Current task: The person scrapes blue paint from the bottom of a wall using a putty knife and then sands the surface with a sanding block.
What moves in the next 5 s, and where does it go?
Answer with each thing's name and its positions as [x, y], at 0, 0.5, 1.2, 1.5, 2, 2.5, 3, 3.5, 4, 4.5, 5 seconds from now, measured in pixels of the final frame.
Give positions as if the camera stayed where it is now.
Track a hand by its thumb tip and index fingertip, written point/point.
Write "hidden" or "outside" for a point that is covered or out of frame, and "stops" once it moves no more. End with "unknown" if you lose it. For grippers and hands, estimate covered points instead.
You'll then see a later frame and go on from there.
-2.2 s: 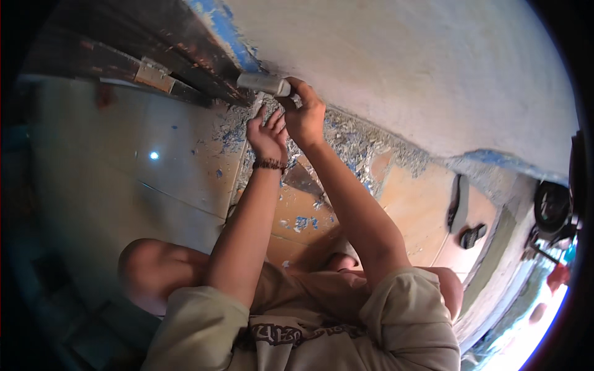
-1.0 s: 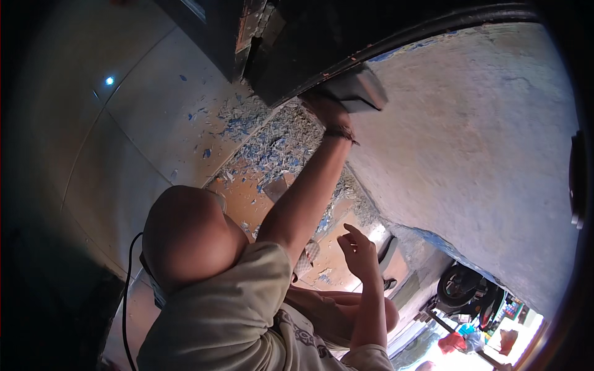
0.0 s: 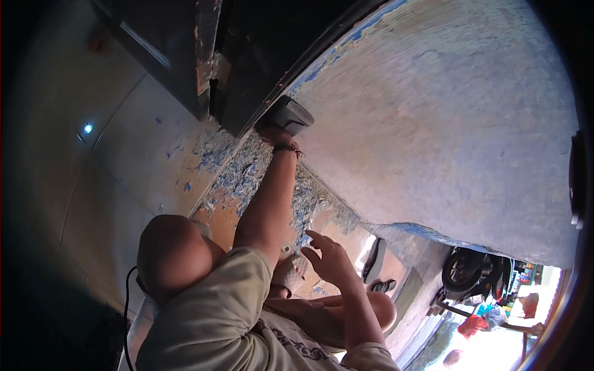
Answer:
dark grey sanding block: [288, 116] [299, 126] [303, 126] [331, 118] [330, 121] [352, 116] [355, 131] [438, 101] [313, 135] [390, 174] [379, 181]
left hand: [260, 117]/[262, 111] [296, 120]/[289, 117] [277, 121]/[294, 126] [292, 120]/[299, 136] [298, 123]/[319, 129] [321, 135]/[316, 133] [321, 143]/[316, 144] [381, 116]/[366, 122] [295, 147]/[290, 142] [373, 174]/[347, 166] [369, 189]/[354, 182]
right hand: [305, 249]/[310, 230] [322, 251]/[328, 236] [317, 255]/[321, 239] [321, 256]/[324, 239] [325, 184]/[312, 159] [340, 148]/[323, 132] [333, 151]/[324, 130] [429, 123]/[412, 95] [297, 150]/[291, 131] [375, 187]/[367, 170] [374, 203]/[368, 184]

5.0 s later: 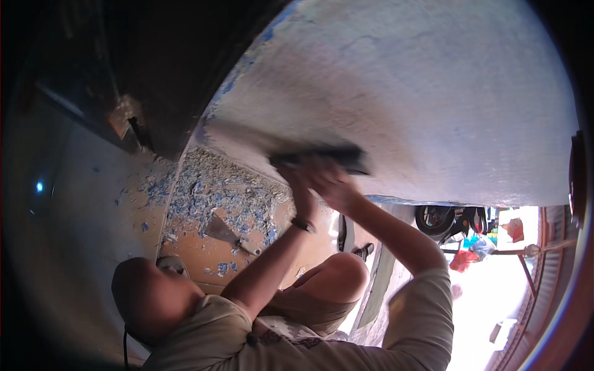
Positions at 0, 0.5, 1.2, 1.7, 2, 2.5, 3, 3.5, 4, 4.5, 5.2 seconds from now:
dark grey sanding block: [320, 159] [302, 101] [326, 123] [413, 95] [278, 111] [362, 82] [331, 112] [260, 141] [376, 178] [347, 167] [394, 163]
left hand: [312, 170]/[292, 165] [276, 137]/[266, 121] [306, 142]/[260, 122] [391, 155]/[336, 106] [290, 133]/[267, 124] [342, 125]/[288, 99] [321, 149]/[313, 136] [264, 164]/[264, 159] [365, 197]/[341, 182] [338, 183]/[319, 158] [378, 179]/[385, 140]
right hand: [321, 184]/[310, 167] [302, 148]/[282, 126] [299, 153]/[290, 134] [370, 137]/[361, 103] [274, 151]/[253, 133] [343, 122]/[328, 96] [323, 152]/[304, 133] [260, 170]/[257, 159] [362, 196]/[348, 183] [331, 180]/[329, 167] [385, 177]/[409, 181]

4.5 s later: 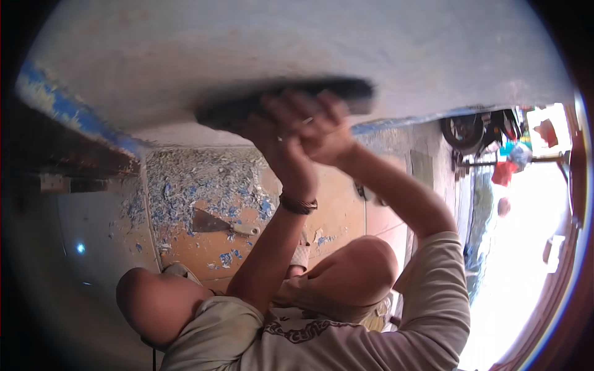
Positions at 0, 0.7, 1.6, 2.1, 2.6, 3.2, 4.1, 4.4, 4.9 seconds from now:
dark grey sanding block: [286, 104] [338, 71] outside [379, 125] [368, 134] [338, 131] [333, 144] [335, 150] [336, 121]
left hand: [279, 130]/[247, 110] [314, 105]/[276, 43] unknown
right hand: [273, 129]/[254, 117] [320, 98]/[362, 87] unknown

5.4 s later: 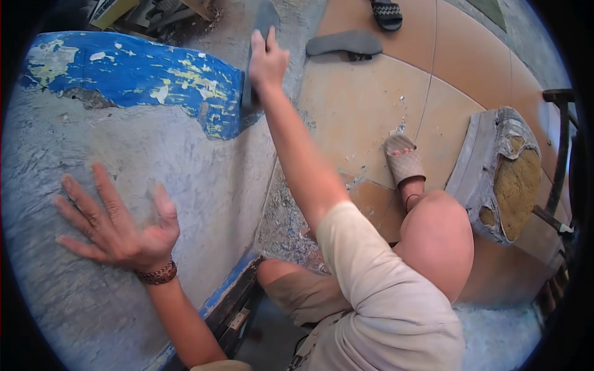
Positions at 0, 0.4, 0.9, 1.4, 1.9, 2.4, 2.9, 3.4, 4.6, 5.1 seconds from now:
dark grey sanding block: [260, 51] [251, 42] [227, 109] [244, 78] [218, 67] [176, 112] [87, 16] hidden [244, 212] [229, 201]
left hand: [147, 184]/[91, 163] [153, 184]/[95, 162] [140, 190]/[84, 173] [150, 184]/[94, 164] [145, 188]/[91, 169] [146, 195]/[90, 172] [150, 212]/[86, 182] [152, 206]/[94, 182] [229, 263]/[204, 259] [141, 328]/[124, 346]
right hand: [244, 50]/[264, 39] [248, 31]/[266, 21] [228, 89]/[252, 74] [237, 72]/[258, 59] [205, 69]/[231, 51] [156, 109]/[188, 67] [66, 33]/outside [53, 86]/[68, 18] [248, 199]/[264, 181] [232, 177]/[247, 165]

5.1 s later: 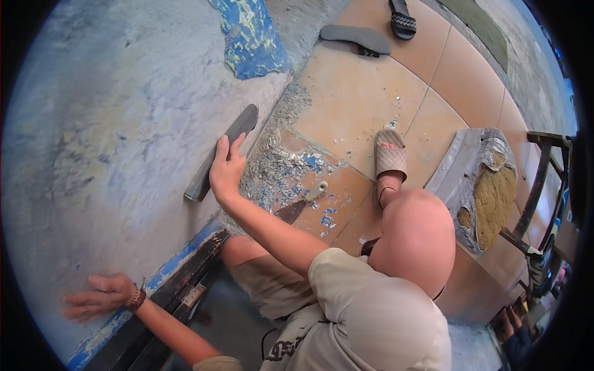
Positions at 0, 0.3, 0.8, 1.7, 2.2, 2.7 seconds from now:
dark grey sanding block: [221, 153] [211, 150] [257, 132] [293, 156] [317, 181] [289, 174]
putty knife with pale handle: [303, 202] [303, 202] [303, 202] [303, 202] [311, 191] [270, 220]
left hand: [89, 275]/[65, 295] [90, 277]/[66, 295] [94, 271]/[67, 294] [237, 228]/[232, 219] [326, 189]/[318, 178] [278, 222]/[265, 222]
right hand: [234, 126]/[249, 122] [222, 121]/[244, 113] [243, 135]/[258, 133] [276, 141]/[281, 136] [310, 174]/[313, 159] [282, 156]/[284, 154]

